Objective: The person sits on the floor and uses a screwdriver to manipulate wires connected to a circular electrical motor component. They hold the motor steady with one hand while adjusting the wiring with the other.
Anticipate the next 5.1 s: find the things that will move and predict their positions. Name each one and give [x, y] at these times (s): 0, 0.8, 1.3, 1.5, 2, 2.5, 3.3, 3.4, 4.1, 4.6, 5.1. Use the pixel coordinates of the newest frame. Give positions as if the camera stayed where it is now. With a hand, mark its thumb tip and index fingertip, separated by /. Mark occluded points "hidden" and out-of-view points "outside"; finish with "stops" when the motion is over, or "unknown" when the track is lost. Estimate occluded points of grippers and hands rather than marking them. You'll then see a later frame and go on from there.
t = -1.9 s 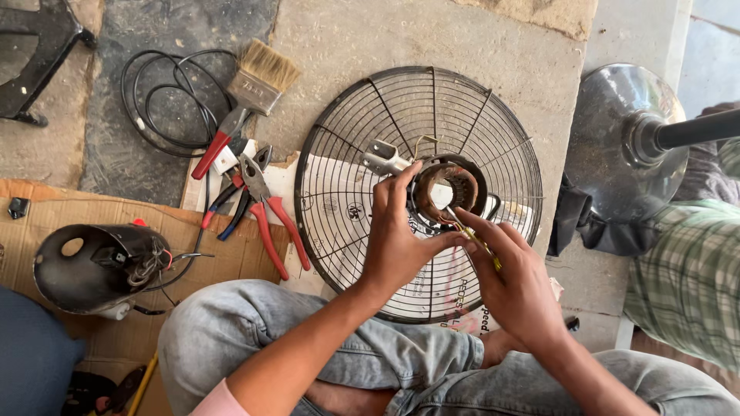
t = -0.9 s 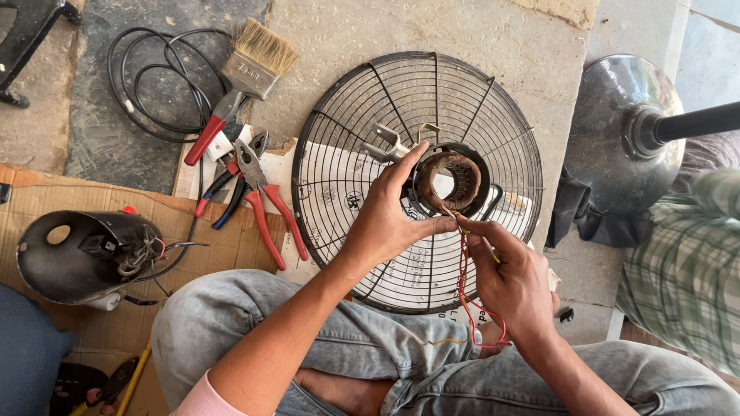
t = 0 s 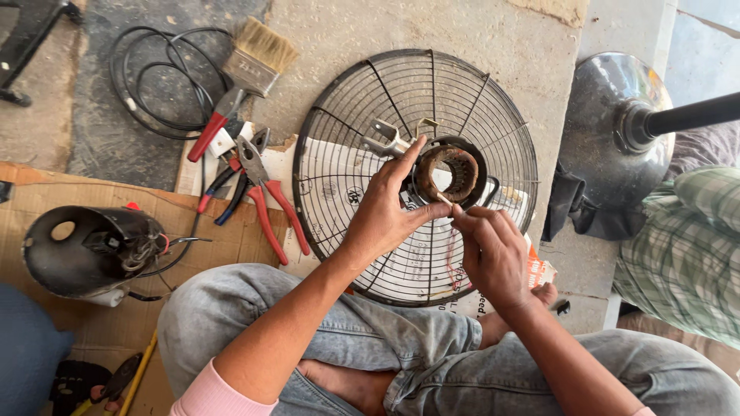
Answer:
yellow-handled screwdriver: [460, 215] [470, 235] [470, 236] [468, 235] [463, 229] [459, 231] [446, 219] [452, 222] [451, 223] stops
bunch of thin red and yellow motor wires: [453, 263] [446, 260] [446, 260] [444, 259] [442, 257] [435, 256] [432, 253] [419, 256] [419, 256] [416, 254] [423, 260]
left hand: [452, 215]/[422, 134] [422, 189]/[415, 136] [416, 191]/[415, 139] [416, 190]/[415, 138] [416, 187]/[413, 136] [414, 189]/[410, 138] [412, 183]/[408, 132] stops
right hand: [463, 226]/[457, 214] [459, 230]/[457, 219] [461, 231]/[458, 220] [460, 232]/[458, 219] [454, 223]/[455, 221] [445, 224]/[444, 221] [446, 217]/[443, 216] [442, 217]/[442, 218] [444, 214]/[443, 212] [439, 212]/[448, 211] [436, 222]/[456, 213]

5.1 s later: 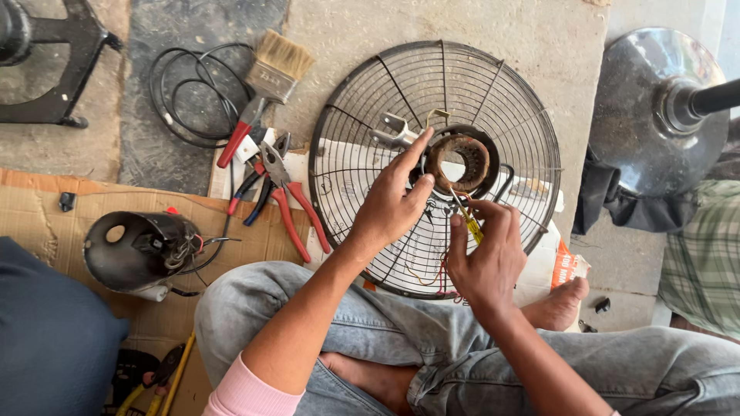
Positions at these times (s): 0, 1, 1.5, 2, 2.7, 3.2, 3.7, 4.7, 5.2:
yellow-handled screwdriver: [469, 221] [466, 212] [465, 210] [460, 209] [474, 207] [474, 201] [477, 220] [479, 231] [468, 210]
bunch of thin red and yellow motor wires: [445, 257] [467, 205] [469, 204] [437, 245] [439, 247] [429, 243] [439, 237] [426, 241] [423, 243]
left hand: [430, 179]/[427, 130] [433, 178]/[429, 129] [431, 179]/[427, 130] [430, 177]/[429, 125] [429, 187]/[417, 136] [440, 192]/[436, 184] [446, 194]/[438, 189] [424, 183]/[414, 172] [431, 187]/[436, 149]
right hand: [458, 218]/[478, 208] [461, 217]/[464, 216] [461, 218]/[463, 223] [455, 212]/[461, 216] [461, 205]/[476, 195] [455, 204]/[463, 194] [466, 225]/[474, 203] [464, 224]/[466, 209] [469, 219]/[462, 202]

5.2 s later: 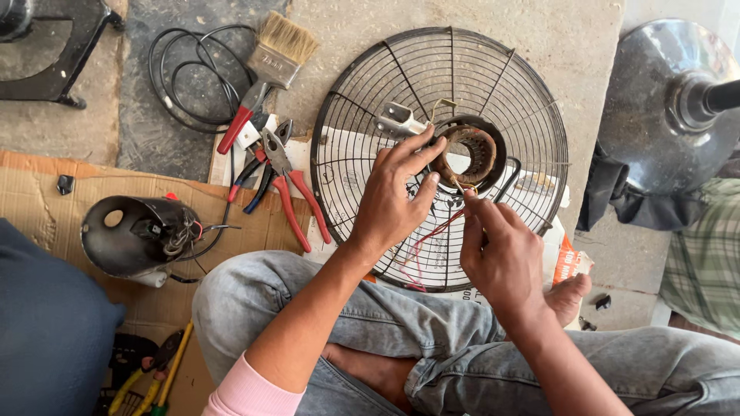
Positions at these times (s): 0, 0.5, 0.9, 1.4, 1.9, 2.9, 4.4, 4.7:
yellow-handled screwdriver: [472, 203] [488, 225] [559, 218] [494, 225] [494, 225] [486, 227] [499, 223] [516, 215]
bunch of thin red and yellow motor wires: [425, 236] [417, 210] [417, 210] [417, 210] [418, 212] [425, 208] [464, 198] [474, 202]
left hand: [434, 179]/[441, 141] [429, 171]/[434, 130] [327, 106]/[326, 92] [434, 155]/[415, 105] [438, 158]/[435, 128] [433, 153]/[439, 128] [464, 198]/[455, 176] [468, 196]/[463, 185]
right hand: [473, 213]/[466, 196] [481, 200]/[482, 184] [572, 190]/[578, 184] [476, 216]/[480, 201] [478, 213]/[479, 205] [473, 204]/[477, 217] [485, 213]/[489, 202] [508, 208]/[516, 184]

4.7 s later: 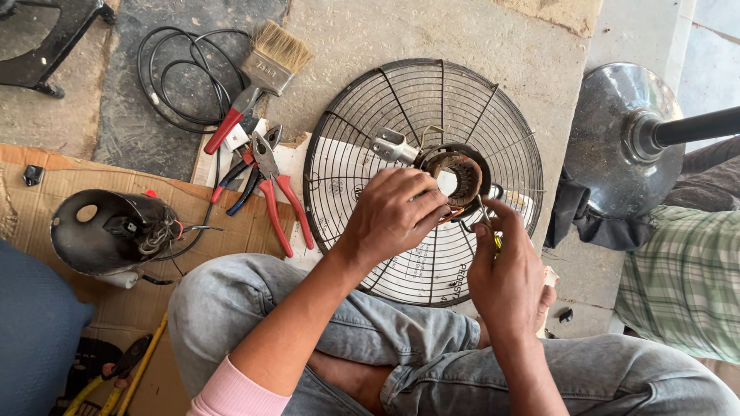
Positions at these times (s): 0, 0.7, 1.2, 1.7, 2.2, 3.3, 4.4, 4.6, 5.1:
yellow-handled screwdriver: [491, 229] [470, 236] [473, 237] [473, 237] [471, 235] [474, 246] [473, 240] [464, 233] [477, 238]
bunch of thin red and yellow motor wires: [453, 215] [439, 216] [435, 219] [426, 222] [437, 219] [438, 224] [439, 221] stops
left hand: [447, 210]/[443, 198] [439, 208]/[430, 202] [444, 207]/[430, 200] [424, 197]/[411, 196] [439, 209]/[428, 202] [438, 204]/[428, 199] [439, 206]/[429, 199] [439, 206]/[428, 199] [440, 210]/[438, 196]
right hand: [484, 222]/[491, 200] [455, 230]/[463, 220] [456, 230]/[464, 223] [456, 228]/[465, 221] [456, 240]/[467, 195] [462, 236]/[460, 223] [461, 232]/[457, 224] [454, 229]/[455, 217] [470, 235]/[476, 220]

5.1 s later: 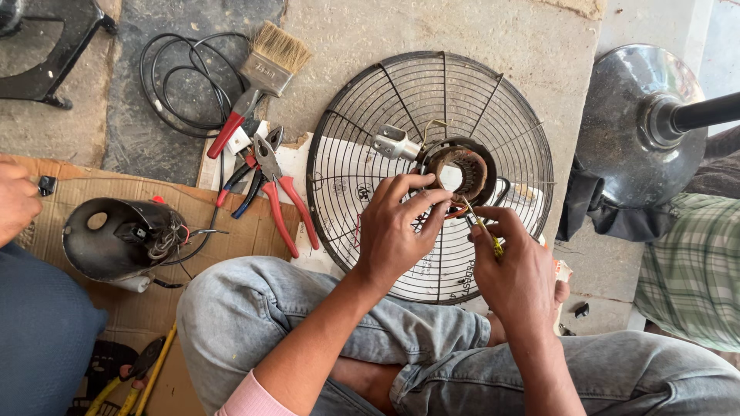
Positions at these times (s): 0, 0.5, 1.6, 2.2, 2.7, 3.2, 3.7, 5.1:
yellow-handled screwdriver: [486, 233] [487, 231] [478, 239] [470, 236] [470, 232] [476, 239] [476, 239] [482, 229]
left hand: [447, 206]/[444, 192] [443, 196]/[438, 189] [440, 207]/[430, 198] [442, 206]/[430, 197] [442, 206]/[430, 199] [444, 208]/[431, 201] [441, 207]/[430, 200] [450, 206]/[437, 201]
right hand: [478, 230]/[484, 214] [480, 230]/[483, 212] [462, 229]/[466, 214] [460, 228]/[465, 224] [453, 217]/[460, 219] [460, 228]/[470, 229] [461, 230]/[469, 229] [467, 224]/[477, 223]

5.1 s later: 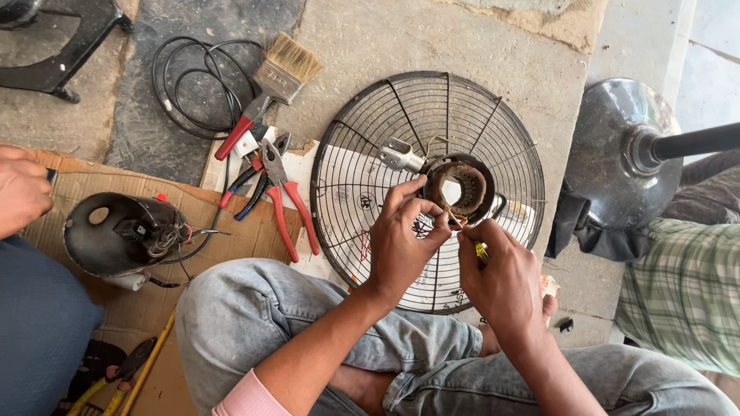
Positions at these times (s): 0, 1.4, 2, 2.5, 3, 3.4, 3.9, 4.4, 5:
yellow-handled screwdriver: [476, 243] [478, 246] [483, 237] [484, 238] [463, 218] [473, 227] [486, 239] [466, 223] [480, 237]
left hand: [446, 219]/[434, 214] [444, 223]/[432, 215] [443, 220]/[433, 215] [448, 217]/[427, 174] [454, 222]/[429, 164] stops

